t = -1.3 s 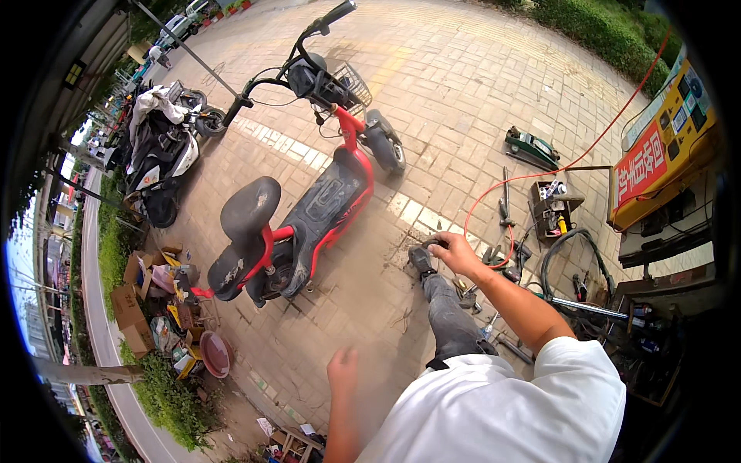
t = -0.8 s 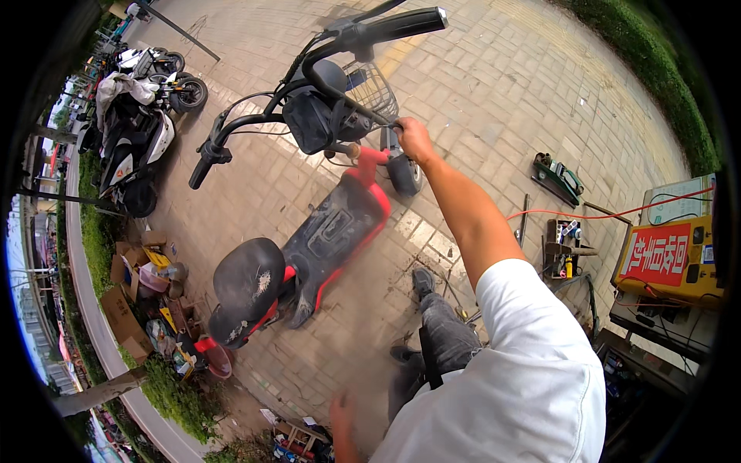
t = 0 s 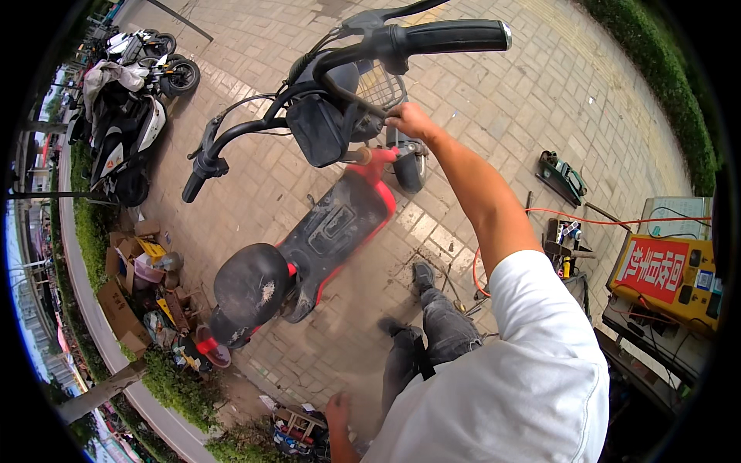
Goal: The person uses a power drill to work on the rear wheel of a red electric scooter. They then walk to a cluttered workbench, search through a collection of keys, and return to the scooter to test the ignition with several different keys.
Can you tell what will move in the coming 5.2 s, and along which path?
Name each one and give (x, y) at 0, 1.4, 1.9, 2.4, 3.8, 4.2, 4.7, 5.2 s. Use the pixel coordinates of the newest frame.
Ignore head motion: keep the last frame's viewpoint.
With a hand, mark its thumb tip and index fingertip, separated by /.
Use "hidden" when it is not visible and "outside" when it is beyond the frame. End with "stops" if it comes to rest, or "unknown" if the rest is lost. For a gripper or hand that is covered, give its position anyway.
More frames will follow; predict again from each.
black-headed key: (388, 113) (390, 120) (465, 132) (350, 422) (571, 457) outside hidden hidden
left hand: (346, 396)/(343, 394) (371, 414)/(373, 414) (403, 436)/(404, 434) (374, 454)/(373, 449) (566, 462)/(566, 459) outside/(576, 462) outside outside/(505, 461)
right hand: (388, 121)/(387, 117) (389, 118)/(395, 122) (462, 133)/(466, 136) (353, 422)/(357, 418) outside outside outside outside

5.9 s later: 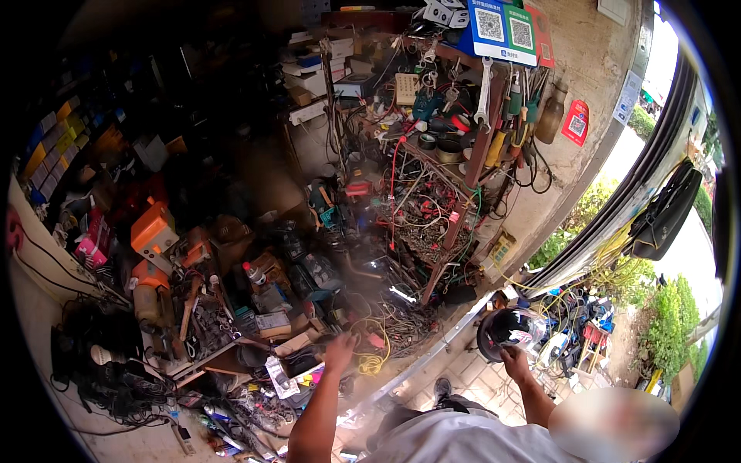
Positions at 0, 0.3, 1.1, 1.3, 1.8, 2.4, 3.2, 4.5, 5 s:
black-headed key: hidden hidden (341, 66) (319, 107) (337, 427) outside hidden hidden hidden
left hand: (353, 338)/(348, 334) (336, 156)/(342, 160) (336, 68)/(338, 71) (313, 111)/(318, 114) (340, 432)/(335, 416) outside unknown
right hand: (501, 351)/(502, 349) (479, 226)/(473, 209) (457, 168)/(454, 160) (457, 168)/(457, 160) (406, 222)/(400, 218) outside unknown

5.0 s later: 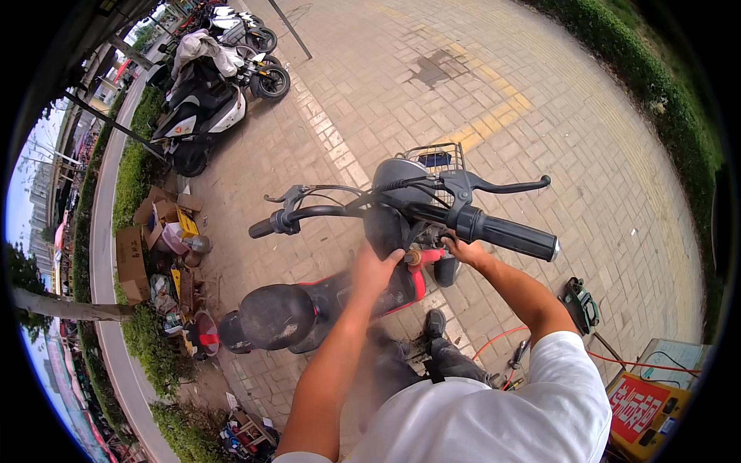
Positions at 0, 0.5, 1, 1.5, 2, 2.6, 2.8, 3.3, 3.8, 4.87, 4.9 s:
black-headed key: (447, 240) (441, 237) (438, 231) (447, 235) (443, 234) (464, 232) (512, 262) (318, 374) outside hidden hidden
left hand: (400, 251)/(373, 237) (404, 250)/(366, 237) (401, 249)/(369, 238) (402, 249)/(364, 234) (402, 249)/(366, 236) (387, 273)/(353, 254) (327, 355)/(319, 350) outside outside unknown
right hand: (442, 241)/(444, 232) (440, 233)/(441, 234) (437, 232)/(443, 229) (449, 243)/(450, 237) (441, 233)/(446, 228) (463, 231)/(464, 226) (512, 260)/(515, 261) (321, 375)/(320, 371) outside unknown

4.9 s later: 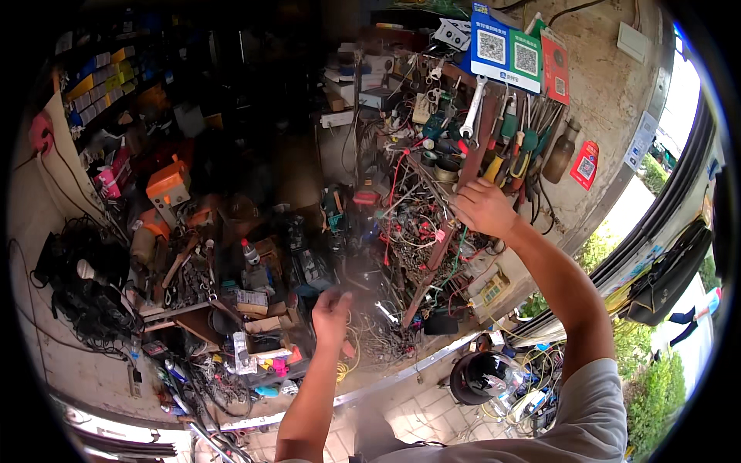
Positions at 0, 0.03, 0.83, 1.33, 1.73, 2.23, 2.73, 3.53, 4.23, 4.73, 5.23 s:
black-headed key: (337, 296) (341, 277) (382, 70) (394, 69) (394, 69) hidden hidden hidden hidden hidden hidden
black-headed key: hidden hidden hidden hidden hidden (386, 68) (384, 70) hidden hidden (327, 367) outside
black-headed key: hidden hidden hidden hidden hidden hidden hidden (362, 61) (348, 95) (347, 380) outside
left hand: (351, 302)/(345, 298) (351, 278)/(346, 276) (386, 71)/(376, 67) (390, 74)/(387, 74) (383, 68)/(391, 72) (390, 69)/(390, 76) (398, 74)/(397, 81) (369, 64)/(371, 65) (353, 92)/(355, 102) (353, 384)/(344, 378) outside
right hand: (464, 220)/(463, 212) (460, 206)/(458, 197) (452, 187)/(449, 184) (450, 187)/(446, 180) (451, 189)/(446, 182) (452, 189)/(447, 182) (451, 186)/(448, 182) (446, 189)/(449, 185) (449, 189)/(452, 187) (330, 346)/(320, 337) outside

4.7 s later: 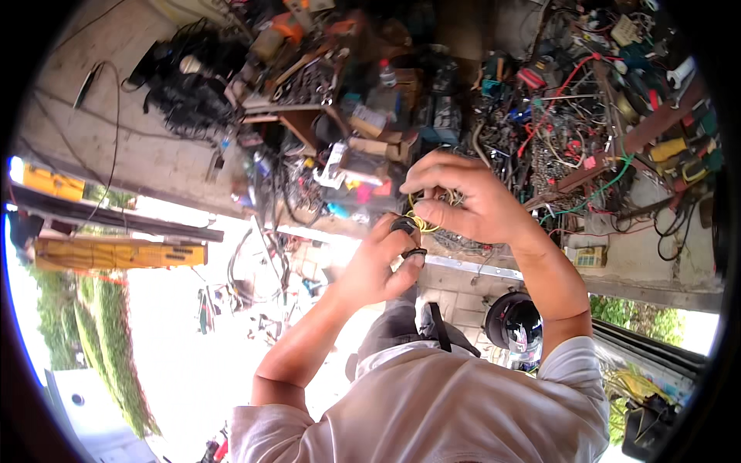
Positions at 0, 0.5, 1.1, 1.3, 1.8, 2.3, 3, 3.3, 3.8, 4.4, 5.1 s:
black-headed key: (404, 226) (330, 400) (244, 437) (225, 439) (206, 449) (209, 450) (208, 449) (207, 450) outside hidden hidden
black-headed key: (415, 252) (324, 420) outside outside outside outside outside outside outside (207, 449) (208, 449)
left hand: (418, 261)/(414, 249) (329, 420)/(328, 417) outside outside outside outside outside outside outside outside outside
right hand: (421, 208)/(416, 190) (329, 403)/(330, 401) (246, 441)/(248, 438) (227, 441)/(226, 439) (206, 448)/(206, 448) (209, 449)/(209, 449) (208, 449)/(207, 449) (208, 451)/(210, 451) outside (207, 450)/(207, 449) (209, 449)/(208, 448)

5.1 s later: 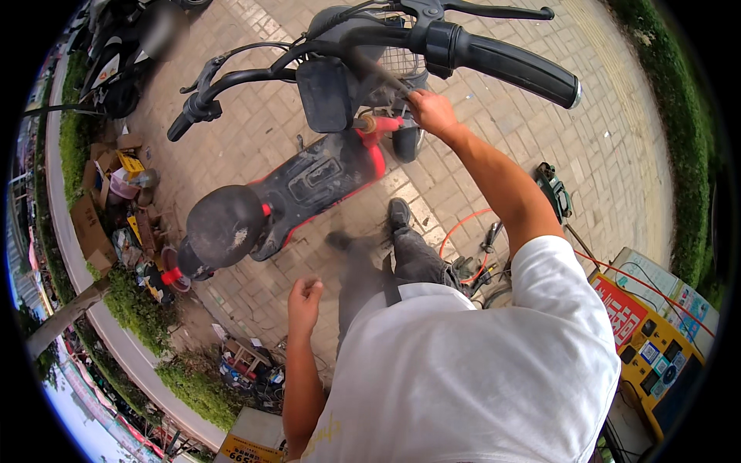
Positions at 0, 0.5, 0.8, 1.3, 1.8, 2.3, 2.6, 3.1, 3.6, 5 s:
black-headed key: hidden hidden hidden (249, 361) (276, 424) (307, 437) (334, 459) outside outside outside
black-headed key: (411, 96) (418, 114) (346, 212) (246, 362) (262, 404) (297, 434) (328, 462) outside hidden hidden
left hand: (320, 283)/(318, 277) (314, 283)/(312, 278) (318, 281)/(319, 270) (248, 363)/(253, 358) (272, 424)/(272, 419) (302, 438)/(302, 434) (332, 462)/(330, 458) outside outside outside
right hand: (410, 105)/(413, 102) (421, 114)/(421, 122) (357, 207)/(355, 218) (247, 364)/(251, 364) (262, 405)/(258, 403) (299, 434)/(299, 434) (329, 462)/(330, 461) outside outside outside

